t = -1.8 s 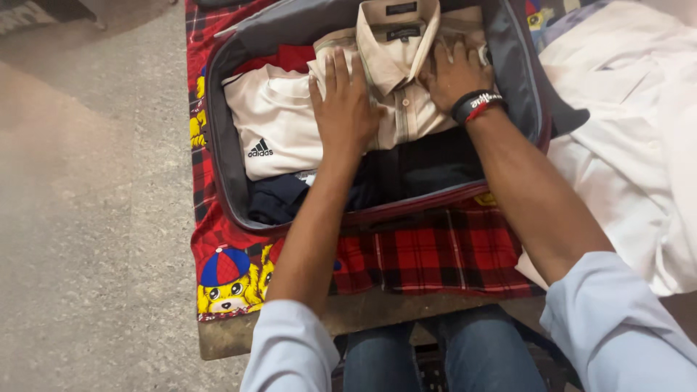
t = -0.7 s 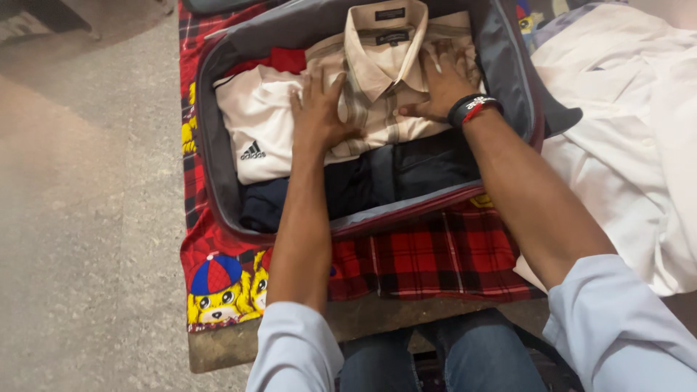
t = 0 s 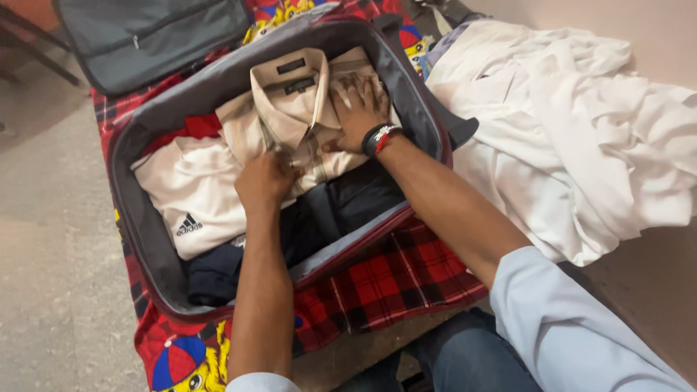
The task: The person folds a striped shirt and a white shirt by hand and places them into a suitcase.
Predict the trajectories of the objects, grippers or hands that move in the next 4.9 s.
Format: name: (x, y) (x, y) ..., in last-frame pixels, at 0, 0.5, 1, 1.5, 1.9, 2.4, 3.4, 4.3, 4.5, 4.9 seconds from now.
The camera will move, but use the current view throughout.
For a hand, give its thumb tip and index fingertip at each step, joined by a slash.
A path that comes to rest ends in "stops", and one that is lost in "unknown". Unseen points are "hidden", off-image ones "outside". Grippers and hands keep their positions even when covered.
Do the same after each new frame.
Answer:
white button-up shirt: (561, 136) (575, 162) outside outside (420, 389) outside outside (396, 345) (375, 289) (371, 283)
left hand: (304, 172)/(284, 170) (297, 188)/(284, 189) (407, 353)/(411, 320) outside outside/(335, 378) outside outside (277, 295)/(234, 263) (301, 349)/(260, 334) (311, 357)/(277, 335)
right hand: (324, 151)/(333, 85) (510, 157)/(543, 112) (513, 333)/(510, 322) (520, 363)/(498, 333) (491, 346)/(472, 315) (479, 335)/(476, 323) (493, 368)/(488, 343) (441, 240)/(444, 187) (475, 288)/(480, 242) (470, 271)/(471, 251)

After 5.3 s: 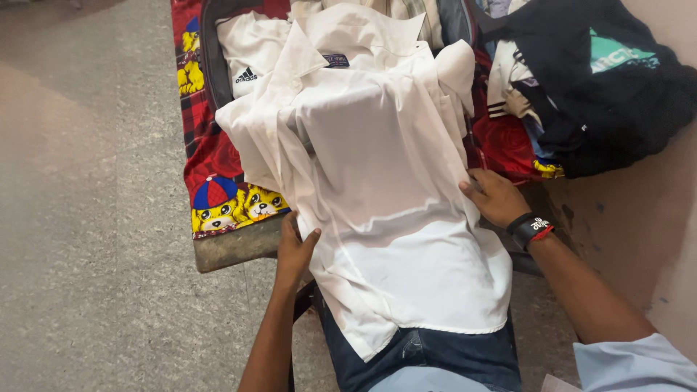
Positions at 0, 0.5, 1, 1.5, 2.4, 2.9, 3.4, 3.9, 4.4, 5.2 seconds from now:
white button-up shirt: (381, 174) (381, 174) (382, 176) (369, 174) (358, 182) (380, 172) (378, 169) (368, 158) (361, 148) (373, 149)
left hand: (318, 231)/(296, 211) (317, 232)/(293, 215) (317, 234)/(301, 226) (360, 241)/(319, 214) (301, 256)/(291, 212) (379, 312)/(369, 277) (321, 145)/(307, 133) (291, 51)/(278, 52) (313, 126)/(303, 116) (314, 237)/(312, 235)
right hand: (461, 184)/(470, 173) (460, 186)/(470, 177) (462, 188)/(475, 181) (402, 222)/(398, 199) (443, 216)/(443, 217) (419, 283)/(407, 267) (437, 97)/(445, 87) (391, 19)/(400, 2) (392, 80)/(396, 60) (452, 195)/(467, 190)

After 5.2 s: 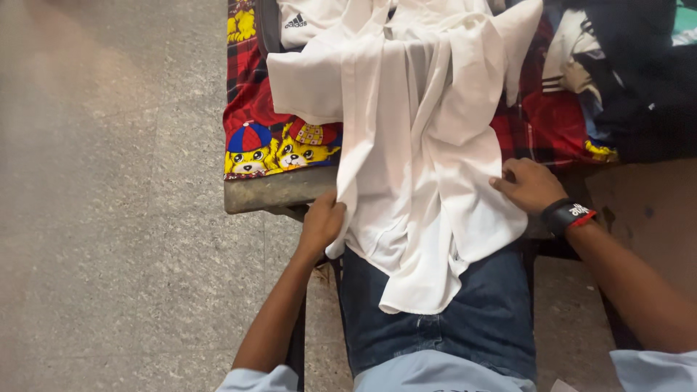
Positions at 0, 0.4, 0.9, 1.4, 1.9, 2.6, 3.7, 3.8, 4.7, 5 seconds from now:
white button-up shirt: (414, 125) (407, 145) (414, 146) (409, 150) (411, 155) (410, 162) stops
left hand: (342, 205)/(341, 204) (295, 223)/(283, 220) (400, 288)/(403, 261) (377, 284)/(384, 275) (405, 292)/(402, 277) (398, 298)/(382, 287) (423, 262)/(430, 262) (424, 272)/(430, 272) (362, 294)/(362, 286) (372, 296)/(365, 283)
right hand: (489, 182)/(504, 180) (522, 191)/(507, 185) (446, 268)/(441, 259) (450, 279)/(455, 262) (452, 278)/(444, 270) (481, 290)/(496, 290) (441, 242)/(439, 240) (454, 222)/(447, 216) (454, 281)/(442, 263) (467, 324)/(428, 267)

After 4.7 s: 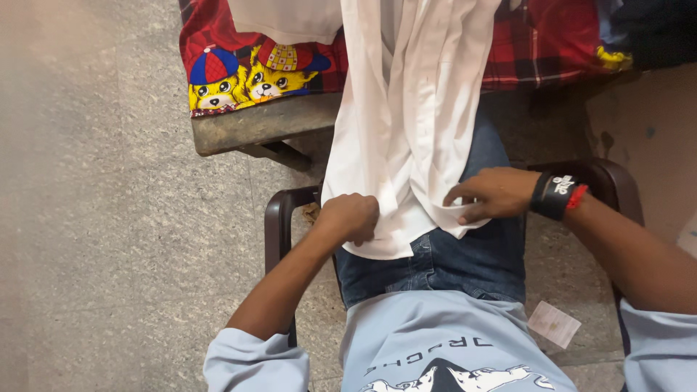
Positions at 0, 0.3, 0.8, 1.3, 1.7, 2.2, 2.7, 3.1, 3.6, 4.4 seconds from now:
left hand: (361, 239)/(361, 231) (372, 240)/(364, 227) (394, 250)/(391, 245) (404, 273)/(396, 264) (391, 173)/(392, 169) (391, 175)/(384, 173) (393, 155)/(389, 155) (404, 157)/(404, 157) stops
right hand: (459, 219)/(446, 201) (474, 262)/(431, 206) (448, 212)/(438, 192) (412, 171)/(423, 173) (420, 156)/(426, 164) (416, 155)/(417, 156) (424, 146)/(425, 143) (421, 151)/(429, 150) (420, 148)/(433, 147) (420, 162)/(416, 155)

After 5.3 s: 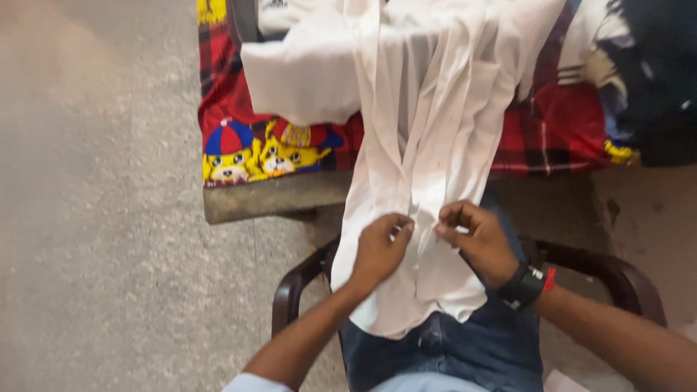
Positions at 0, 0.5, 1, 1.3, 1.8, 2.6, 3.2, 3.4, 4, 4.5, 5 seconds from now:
white button-up shirt: (425, 147) (419, 166) (420, 167) (421, 170) (420, 170) (421, 168) (420, 169) (420, 170) (421, 170) (419, 170) (422, 142)
left hand: (410, 228)/(410, 224) (406, 230)/(394, 227) (411, 223)/(402, 219) (421, 238)/(418, 229) (422, 242)/(420, 234) (420, 235)/(418, 227) (418, 235)/(420, 233) (424, 239)/(421, 236) (416, 232)/(414, 231) (418, 237)/(420, 236) (426, 240)/(423, 239)
right hand: (439, 231)/(441, 224) (442, 224)/(443, 213) (440, 225)/(441, 215) (437, 231)/(437, 221) (437, 234)/(434, 224) (435, 237)/(435, 223) (430, 242)/(430, 226) (426, 242)/(431, 226) (438, 234)/(432, 227) (429, 240)/(431, 232) (428, 238)/(432, 231)

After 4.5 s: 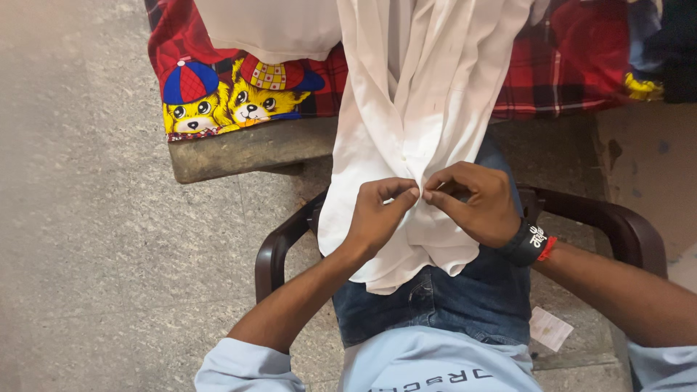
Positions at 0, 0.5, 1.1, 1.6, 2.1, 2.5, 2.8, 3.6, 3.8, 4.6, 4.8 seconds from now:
white button-up shirt: (416, 117) (419, 83) (423, 86) (422, 85) (426, 84) (427, 84) (428, 87) (430, 79) stops
left hand: (416, 193)/(419, 192) (425, 196)/(422, 195) (425, 194)/(426, 195) (423, 197)/(426, 195) (433, 206)/(431, 205) (436, 223)/(433, 217) (440, 217)/(431, 218) (409, 173)/(403, 169) (400, 164)/(399, 158) (415, 175)/(408, 180) (423, 179)/(418, 181)
right hand: (428, 196)/(431, 187) (427, 194)/(431, 186) (429, 201)/(434, 192) (432, 202)/(434, 193) (434, 193)/(438, 187) (436, 181)/(440, 186) (437, 181)/(431, 182) (436, 172)/(442, 182) (434, 173)/(439, 182) (430, 179)/(430, 183) (430, 188)/(432, 190)

